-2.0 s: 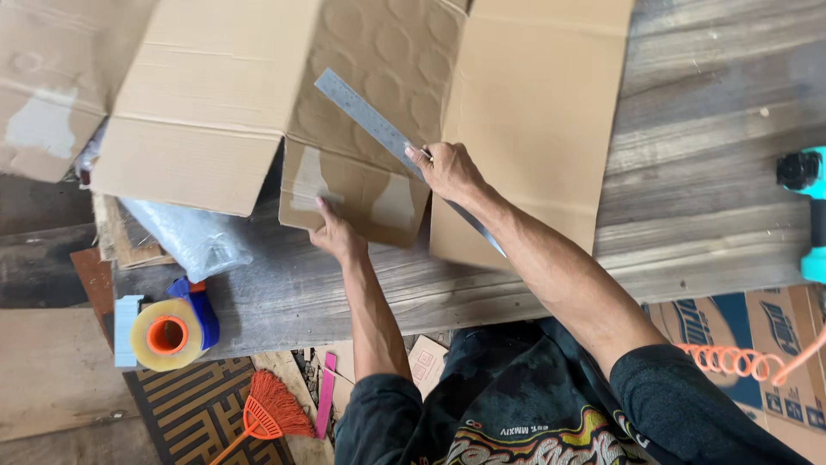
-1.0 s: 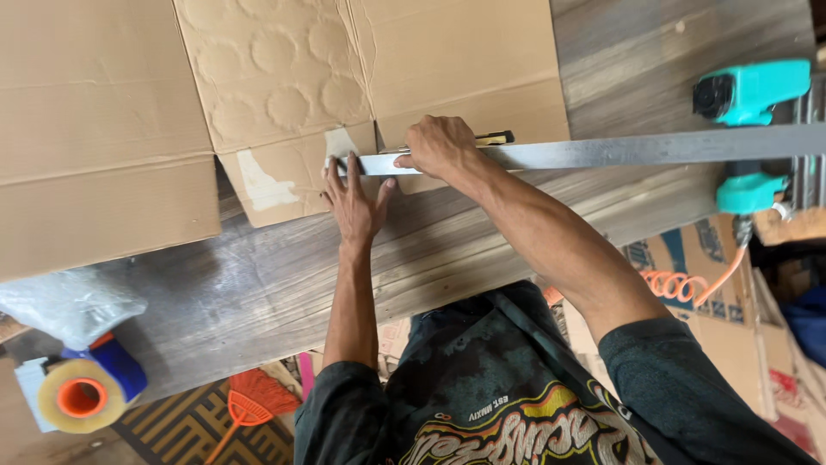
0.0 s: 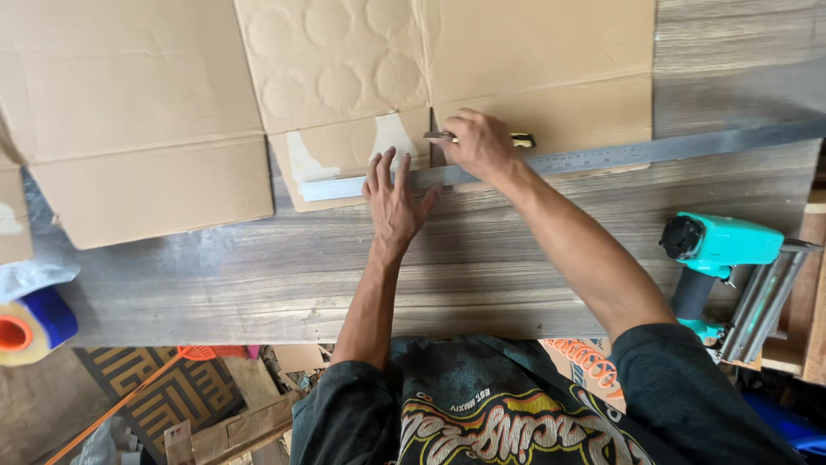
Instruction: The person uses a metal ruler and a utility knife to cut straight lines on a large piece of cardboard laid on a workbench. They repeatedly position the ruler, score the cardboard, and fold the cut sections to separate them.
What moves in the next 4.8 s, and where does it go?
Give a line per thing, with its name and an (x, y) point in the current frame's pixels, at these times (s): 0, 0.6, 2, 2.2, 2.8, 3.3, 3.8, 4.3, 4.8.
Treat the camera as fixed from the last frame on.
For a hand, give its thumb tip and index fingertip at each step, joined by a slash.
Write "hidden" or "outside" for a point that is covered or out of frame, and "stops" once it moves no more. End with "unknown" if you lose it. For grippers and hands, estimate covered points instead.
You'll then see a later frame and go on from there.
long metal ruler: (581, 160) (585, 153) (604, 157) (599, 154) (570, 158) (559, 157) (558, 152) (536, 157) (543, 160)
yellow and black utility knife: (497, 138) (630, 156) (660, 171) (649, 168) (642, 169) (609, 168) (613, 171) (591, 162) (619, 163)
left hand: (439, 189)/(409, 158) (425, 179)/(407, 164) (480, 186)/(447, 146) (461, 177)/(426, 141) (452, 189)/(430, 154) (451, 179)/(418, 165) (430, 170)/(393, 158) (475, 176)/(457, 156) (488, 178)/(464, 158)
right hand: (438, 145)/(449, 141) (552, 156)/(568, 150) (593, 164)/(634, 134) (585, 161)/(634, 128) (580, 171)/(598, 145) (554, 170)/(562, 148) (566, 166)/(576, 143) (552, 164)/(556, 148) (572, 165)/(583, 149)

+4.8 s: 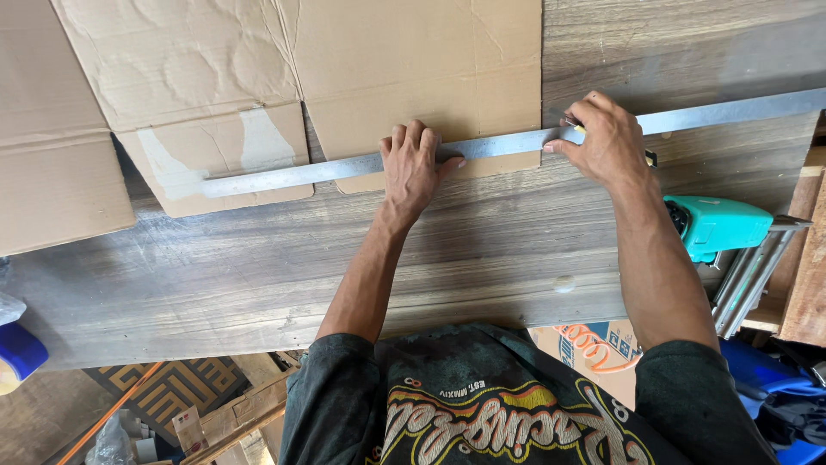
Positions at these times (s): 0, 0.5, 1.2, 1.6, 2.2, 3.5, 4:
yellow and black utility knife: (607, 141) (590, 152) (588, 152) (597, 146) (609, 157) (624, 154) (594, 157)
right hand: (556, 145)/(567, 126) (550, 148)/(552, 128) (550, 147)/(551, 127) (544, 149)/(552, 121) (566, 151)/(564, 125) (583, 145)/(581, 123) (550, 151)/(546, 131)

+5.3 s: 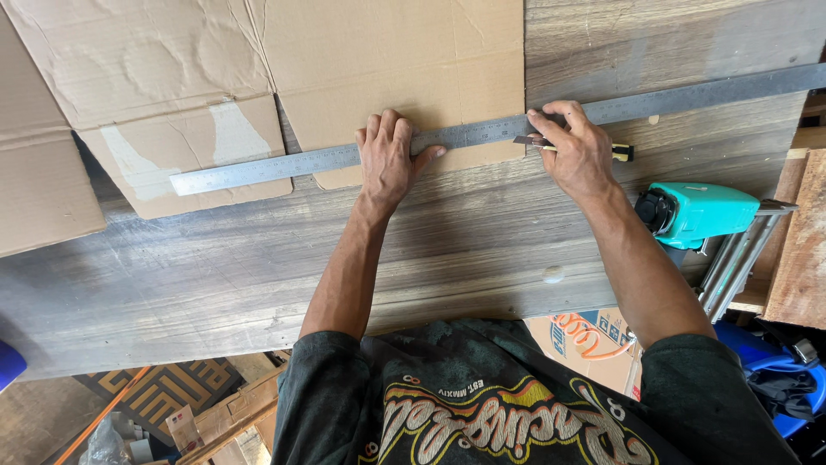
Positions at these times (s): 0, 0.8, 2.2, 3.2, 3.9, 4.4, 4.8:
long metal ruler: (503, 128) (508, 126) (512, 121) (513, 121) (460, 147) (381, 167) (355, 166)
yellow and black utility knife: (574, 147) (573, 143) (566, 137) (569, 133) (356, 184) (261, 169) (250, 161)
left hand: (443, 152)/(412, 136) (443, 154)/(413, 139) (433, 152)/(414, 135) (425, 157)/(415, 140) (240, 196)/(206, 180) (258, 216)/(214, 181) (256, 221)/(215, 182)
right hand: (534, 133)/(530, 119) (535, 139)/(528, 116) (533, 130)/(527, 108) (529, 129)/(531, 115) (327, 174)/(341, 178) (193, 182)/(200, 173) (188, 170)/(202, 167)

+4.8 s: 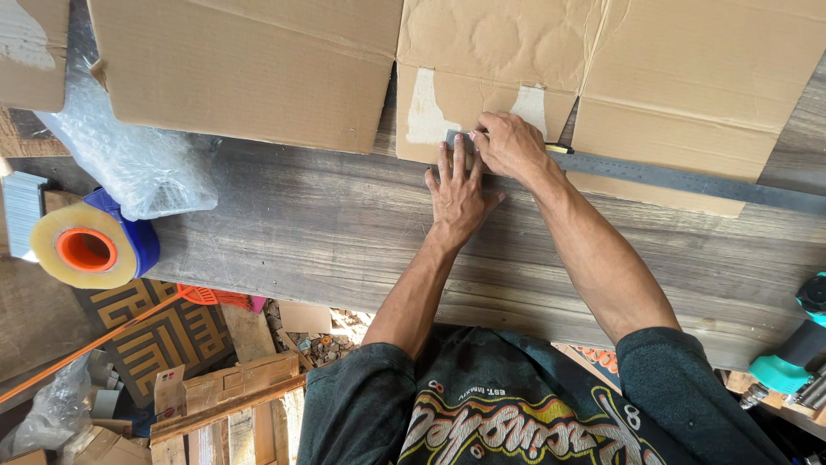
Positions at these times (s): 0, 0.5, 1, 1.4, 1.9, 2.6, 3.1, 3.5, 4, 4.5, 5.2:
long metal ruler: (678, 181) (678, 178) (679, 178) (679, 178) (679, 177) (672, 175) (672, 173) (672, 175) (669, 177) (683, 187) (701, 195)
yellow and black utility knife: (542, 146) (541, 143) (540, 139) (544, 136) (518, 75) (485, 45) (477, 44) (471, 43) (543, 97) (585, 188) (574, 192)
right hand: (476, 134)/(480, 136) (474, 132)/(477, 133) (472, 132)/(474, 133) (476, 130)/(477, 133) (469, 115)/(466, 114) (459, 105)/(464, 118) (455, 98)/(460, 110) (453, 98)/(457, 104) (494, 108)/(501, 101) (538, 175)/(551, 154) (541, 181)/(551, 158)

